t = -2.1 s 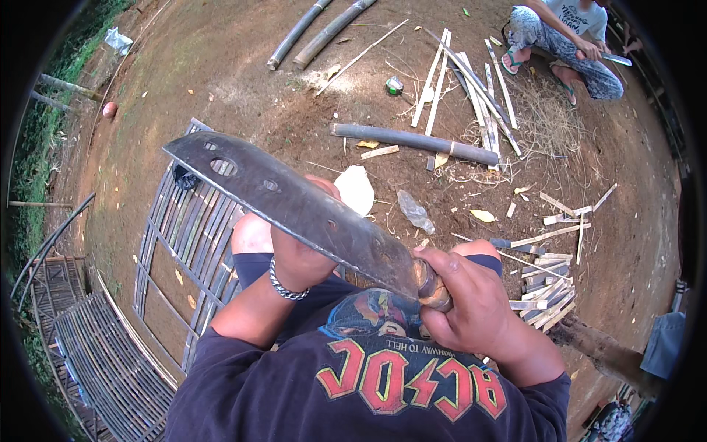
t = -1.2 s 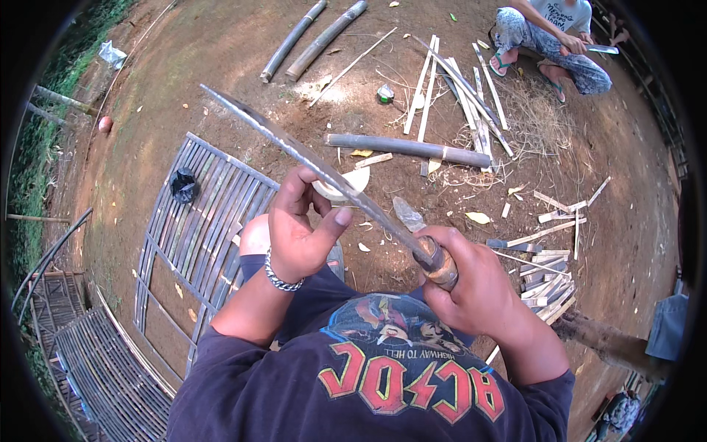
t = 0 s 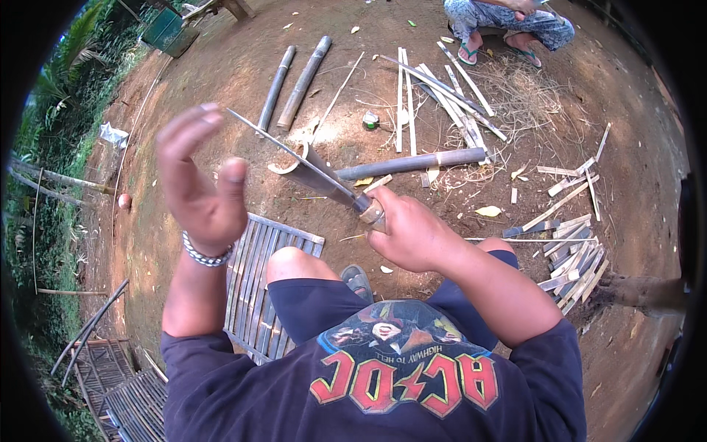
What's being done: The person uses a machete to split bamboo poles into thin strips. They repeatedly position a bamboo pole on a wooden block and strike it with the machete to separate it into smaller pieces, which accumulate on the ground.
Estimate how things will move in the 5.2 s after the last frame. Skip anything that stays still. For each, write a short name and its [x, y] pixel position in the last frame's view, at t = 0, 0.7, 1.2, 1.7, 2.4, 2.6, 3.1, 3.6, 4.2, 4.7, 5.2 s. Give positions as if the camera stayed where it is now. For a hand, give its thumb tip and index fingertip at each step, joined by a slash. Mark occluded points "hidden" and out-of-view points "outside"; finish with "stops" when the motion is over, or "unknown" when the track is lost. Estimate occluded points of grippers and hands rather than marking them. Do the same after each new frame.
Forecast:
machete with wooden handle: [320, 177] [314, 152] [317, 161] [340, 144] [390, 131] [395, 128] [357, 151] [361, 201] [399, 193] [387, 175] [313, 176]
split bamboo section: [309, 177] [326, 178] [307, 171] [315, 156] [361, 137] [363, 136] [327, 189] [311, 178] [313, 169] [302, 170] [297, 197]
thin bamboo strip: hidden hidden hidden hidden hidden hidden hidden [319, 143] [401, 187] stops
left hand: [237, 162]/[210, 105] [292, 153]/[288, 147] [273, 145]/[269, 138] [303, 134]/[270, 115] [441, 211]/[419, 183] [462, 207]/[441, 180] [331, 92]/[316, 80] [270, 101]/[260, 109] [263, 77]/[259, 98] [270, 143]/[266, 125] [279, 176]/[276, 168]
right hand: [376, 232]/[375, 200] [374, 208]/[371, 175] [352, 215]/[352, 196] [359, 192]/[366, 166] [393, 184]/[408, 163] [411, 180]/[421, 159] [354, 194]/[363, 179] [367, 225]/[372, 214] [405, 227]/[411, 221] [385, 222]/[394, 217] [342, 263]/[351, 230]

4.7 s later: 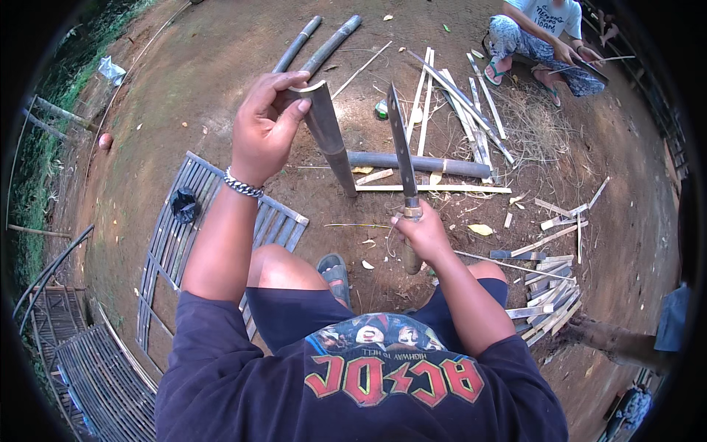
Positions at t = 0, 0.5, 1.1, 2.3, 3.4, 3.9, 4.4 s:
machete with wooden handle: [405, 171] [349, 154] [326, 174] [334, 153] [376, 142] [369, 131] [391, 132]
split bamboo section: [333, 144] [325, 173] [334, 174] [326, 166] [350, 151] [348, 135] [361, 132]
left hand: [304, 102]/[305, 81] [309, 142]/[309, 133] [299, 162]/[299, 156] [182, 89]/[194, 52] [336, 109]/[329, 96] [338, 82]/[334, 71] [347, 66]/[352, 58]
right hand: [393, 219]/[402, 216] [361, 260]/[375, 224] [352, 281]/[371, 243] [353, 265]/[379, 236] [381, 222]/[392, 201] [378, 192]/[383, 173] [398, 187]/[406, 167]

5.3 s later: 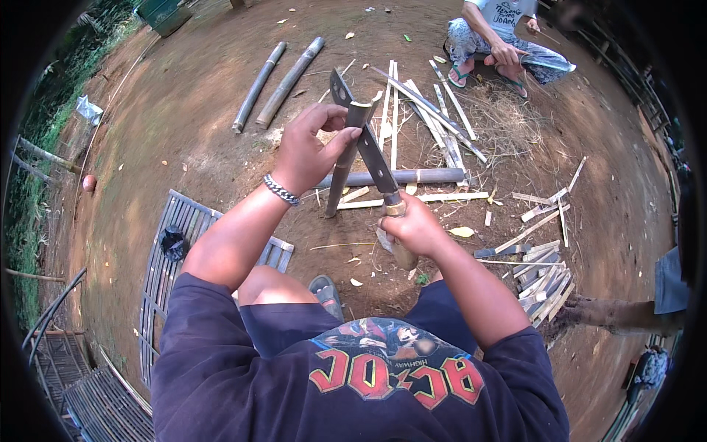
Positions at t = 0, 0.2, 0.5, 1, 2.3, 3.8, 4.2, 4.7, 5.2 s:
machete with wooden handle: [376, 164] [374, 166] [354, 165] [371, 89] [336, 182] [352, 215] [367, 216] [443, 192] [546, 264]
split bamboo section: [346, 160] [345, 163] [330, 164] [291, 135] [302, 175] [307, 176] [234, 186] [459, 139] [410, 205]
thin bamboo strip: [425, 198] [425, 198] [425, 198] [425, 198] [425, 198] [425, 198] [425, 198] [425, 198] [407, 197]
thin bamboo strip: hidden hidden hidden hidden [281, 158] [349, 147] [411, 197] [411, 197] [423, 206]
left hand: [352, 135]/[346, 116] [355, 127]/[344, 121] [333, 120]/[319, 120] [139, 164]/[147, 146] [316, 112]/[293, 93] [293, 87]/[287, 80] [134, 126]/[150, 96] [470, 170]/[466, 122] [365, 225]/[366, 199]
right hand: [382, 222]/[384, 211] [380, 228]/[381, 203] [358, 238]/[366, 197] [383, 204]/[387, 161] [361, 236]/[368, 206] [375, 242]/[374, 226] [373, 250]/[378, 238] [437, 220]/[441, 213] [519, 301]/[524, 296]

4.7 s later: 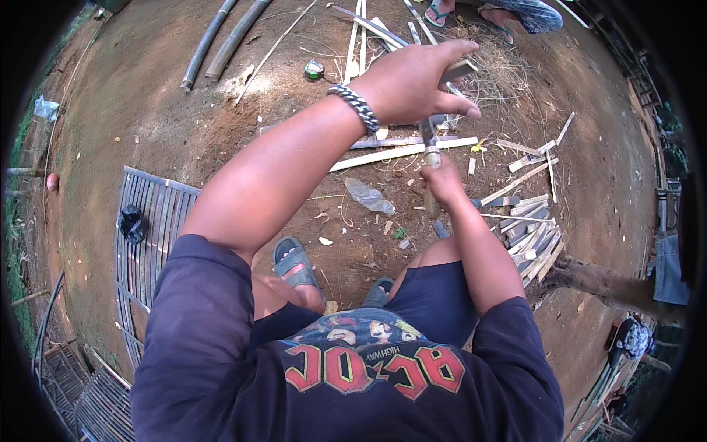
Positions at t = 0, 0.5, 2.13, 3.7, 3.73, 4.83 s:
machete with wooden handle: [429, 138] [543, 227] [498, 190] [468, 200] [467, 200] [516, 153]
split bamboo section: [455, 72] [389, 152] [394, 68] hidden hidden hidden
gray half bamboo pole: [357, 122] [357, 122] [357, 122] [357, 122] [357, 122] [355, 68]
thin bamboo strip: [387, 143] [385, 143] [384, 58] [413, 108] stops
thin bamboo strip: [400, 151] [404, 154] [399, 68] hidden hidden hidden
left hand: [471, 112]/[465, 52] [338, 177]/[338, 147] [398, 85]/[386, 91] [317, 148]/[319, 145] [323, 149]/[326, 144] [329, 114]/[321, 91]
right hand: [421, 171]/[426, 163] [513, 264]/[518, 260] [477, 244]/[485, 231] [455, 259]/[460, 248] [454, 258]/[459, 248] [478, 205]/[487, 196]

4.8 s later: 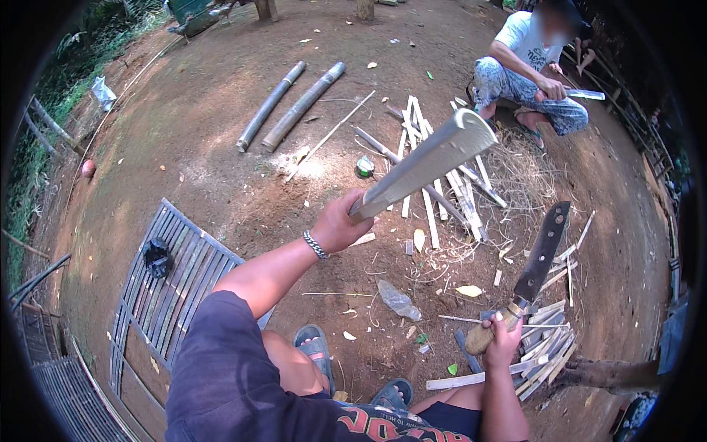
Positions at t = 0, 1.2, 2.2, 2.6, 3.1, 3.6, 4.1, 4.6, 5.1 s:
machete with wooden handle: [536, 265] [424, 233] [410, 248] [334, 275] [313, 317] [315, 317] [310, 319] [307, 286] [354, 267]
gray half bamboo pole: [403, 180] [265, 231] [314, 248] [323, 292] [331, 313] [333, 312] [334, 311] [315, 298] [340, 270]
left hand: [373, 221]/[369, 197] [283, 211]/[227, 193] [300, 211]/[299, 209] [309, 276]/[308, 277] [303, 318]/[304, 315] [303, 319]/[308, 314] [299, 318]/[304, 311] [77, 253]/[90, 167] [490, 155]/outside
right hand: [497, 315]/[505, 306] [408, 332]/[419, 308] [404, 363]/[414, 327] [379, 385]/[388, 343] [381, 407]/[386, 364] [385, 414]/[390, 370] [386, 411]/[390, 366] [377, 392]/[383, 350] [391, 371]/[398, 331]

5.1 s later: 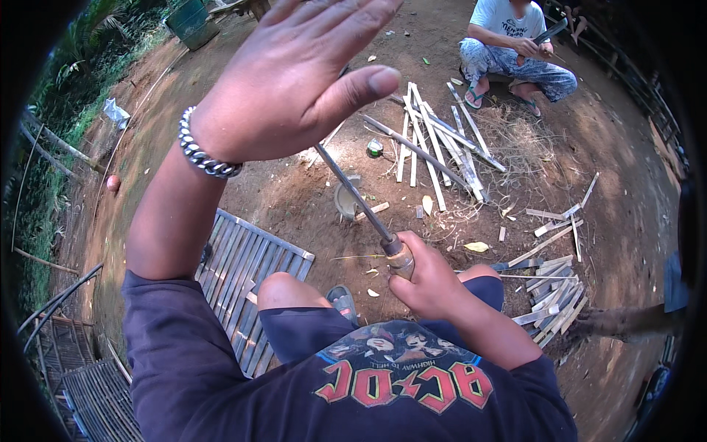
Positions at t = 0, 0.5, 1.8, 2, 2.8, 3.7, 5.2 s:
machete with wooden handle: [356, 197] [368, 192] [366, 191] [366, 183] [402, 187] [429, 190] [420, 218]
gray half bamboo pole: [347, 200] [357, 193] [353, 182] [362, 191] [385, 200] [403, 198] [370, 208]
left hand: [388, 99]/[388, 22] [323, 147]/[350, 125] [318, 150]/[338, 119] [330, 152]/[330, 140] [371, 157]/[366, 147] [397, 157]/[396, 144] [369, 240]/[384, 250]
right hand: [392, 276]/[393, 244] [394, 265]/[399, 236] [379, 235]/[382, 214] [393, 240]/[396, 217] [425, 243]/[431, 227] [445, 242]/[453, 222] [395, 266]/[405, 265]

